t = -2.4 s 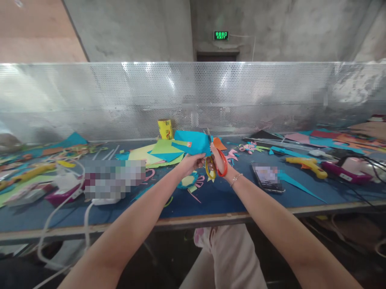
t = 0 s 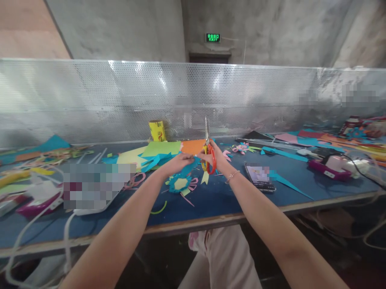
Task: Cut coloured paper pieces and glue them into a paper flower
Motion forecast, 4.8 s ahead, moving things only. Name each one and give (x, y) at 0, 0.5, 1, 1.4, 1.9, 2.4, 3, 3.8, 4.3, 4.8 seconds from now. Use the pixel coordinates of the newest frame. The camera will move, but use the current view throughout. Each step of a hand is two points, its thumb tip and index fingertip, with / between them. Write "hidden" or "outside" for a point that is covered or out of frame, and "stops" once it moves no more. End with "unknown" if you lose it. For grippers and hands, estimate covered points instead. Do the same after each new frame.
red and yellow handled scissors: (208, 149) (206, 157) (208, 151) (207, 150) (209, 151) (208, 151) (210, 153) (211, 164) (209, 167) (208, 166)
small blue paper strip: (194, 160) (193, 162) (191, 151) (188, 149) (192, 147) (193, 146) (199, 149) (204, 177) stops
right hand: (196, 155)/(204, 147) (198, 161)/(200, 154) (198, 156)/(204, 149) (195, 157)/(203, 149) (197, 152)/(205, 149) (198, 155)/(204, 150) (201, 158)/(204, 150) (210, 172)/(206, 167) (205, 169)/(202, 165) (204, 168)/(202, 164)

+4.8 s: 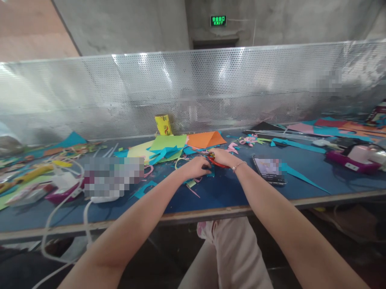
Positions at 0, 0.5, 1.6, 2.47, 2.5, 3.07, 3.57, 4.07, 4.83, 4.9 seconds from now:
red and yellow handled scissors: (214, 159) (215, 159) (215, 158) (217, 147) (216, 147) (213, 152) (218, 148) (215, 148) (210, 147) (211, 147)
small blue paper strip: (210, 170) (210, 171) (210, 170) (191, 146) (190, 146) (193, 152) (191, 150) (196, 149) (197, 142) (198, 141)
left hand: (211, 173)/(213, 172) (212, 176)/(215, 174) (212, 177)/(213, 172) (190, 140)/(190, 143) (189, 139)/(189, 142) (195, 145)/(195, 149) (193, 143)/(194, 147) (198, 153)/(199, 148) (202, 149)/(198, 151) (203, 150)/(199, 152)
right hand: (210, 160)/(207, 157) (210, 160)/(207, 157) (212, 161)/(208, 157) (207, 150)/(209, 146) (207, 150)/(209, 146) (205, 155)/(209, 156) (208, 149)/(210, 150) (205, 150)/(207, 144) stops

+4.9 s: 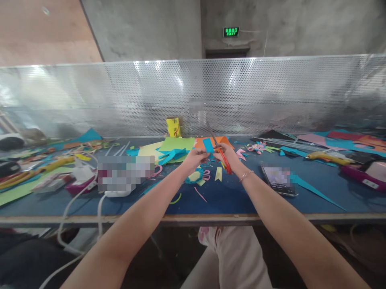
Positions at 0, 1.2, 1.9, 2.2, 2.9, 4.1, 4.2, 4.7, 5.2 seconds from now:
red and yellow handled scissors: (220, 152) (223, 152) (217, 158) stops
small blue paper strip: (208, 145) (194, 135) stops
left hand: (212, 154)/(208, 156) (201, 145)/(200, 147) (203, 145)/(202, 148) (203, 146)/(201, 148) (202, 146)/(201, 147) (199, 141)/(199, 144) (199, 141)/(199, 144) (197, 143)/(197, 145) (196, 143)/(196, 145)
right hand: (212, 155)/(213, 149) (214, 151)/(217, 151) (205, 157)/(210, 157) (205, 157)/(210, 157) (206, 156)/(210, 158) (205, 156)/(209, 160) stops

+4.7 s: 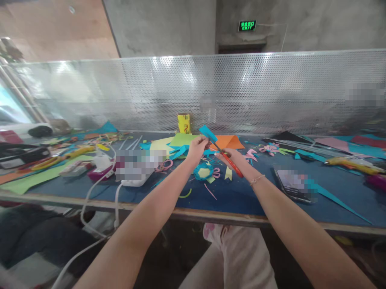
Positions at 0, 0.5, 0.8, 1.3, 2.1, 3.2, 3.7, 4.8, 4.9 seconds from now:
left hand: (209, 140)/(209, 142) (208, 140)/(207, 142) (207, 140)/(208, 142) (210, 141)/(211, 143) (212, 143)/(212, 146) (206, 138)/(205, 142) (200, 135)/(196, 135) (205, 138)/(199, 135) (205, 138)/(200, 135)

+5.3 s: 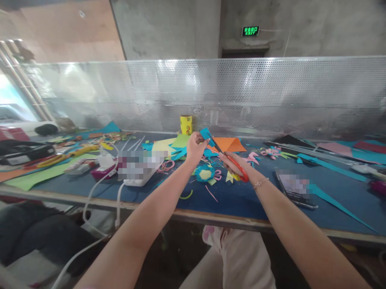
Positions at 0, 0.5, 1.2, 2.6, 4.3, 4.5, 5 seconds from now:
small blue paper strip: (205, 134) (204, 134) (205, 136) (206, 137) (210, 137) (210, 137) (212, 140)
left hand: (209, 141)/(204, 138) (209, 140)/(203, 139) (213, 141)/(208, 143) (211, 140)/(207, 144) (213, 141)/(210, 145) (213, 141)/(209, 144) (216, 144)/(212, 147)

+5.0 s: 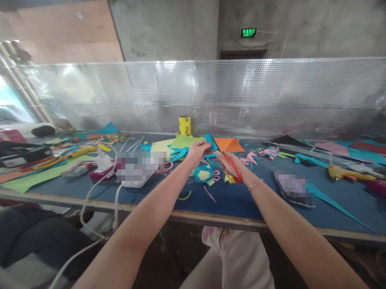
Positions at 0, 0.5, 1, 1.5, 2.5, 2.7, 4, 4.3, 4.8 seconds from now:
red and yellow handled scissors: (225, 158) (225, 157) (225, 157) (226, 157) (225, 159) (225, 159) (232, 153) (231, 154) (231, 158)
small blue paper strip: (210, 140) (210, 141) (208, 141) (209, 142) (209, 145) (208, 145) (216, 154) (216, 153) (220, 152)
left hand: (214, 144)/(210, 147) (210, 140)/(207, 145) (212, 142)/(209, 145) (214, 144)/(209, 143) (212, 146)/(208, 146) (211, 145)/(209, 144) (220, 160)/(220, 158) (218, 158)/(220, 154) (221, 153)/(216, 148)
right hand: (216, 154)/(219, 163) (217, 154)/(219, 163) (218, 152)/(218, 162) (217, 154)/(218, 161) (215, 155)/(219, 163) (215, 155)/(219, 162) (221, 156)/(224, 151) (225, 158)/(224, 153) (223, 159)/(221, 153)

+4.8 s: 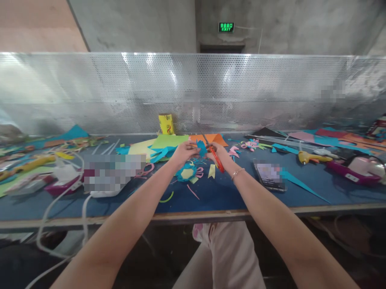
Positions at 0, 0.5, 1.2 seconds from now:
left hand: (202, 150)/(198, 145) (204, 155)/(201, 153) (202, 157)/(202, 154)

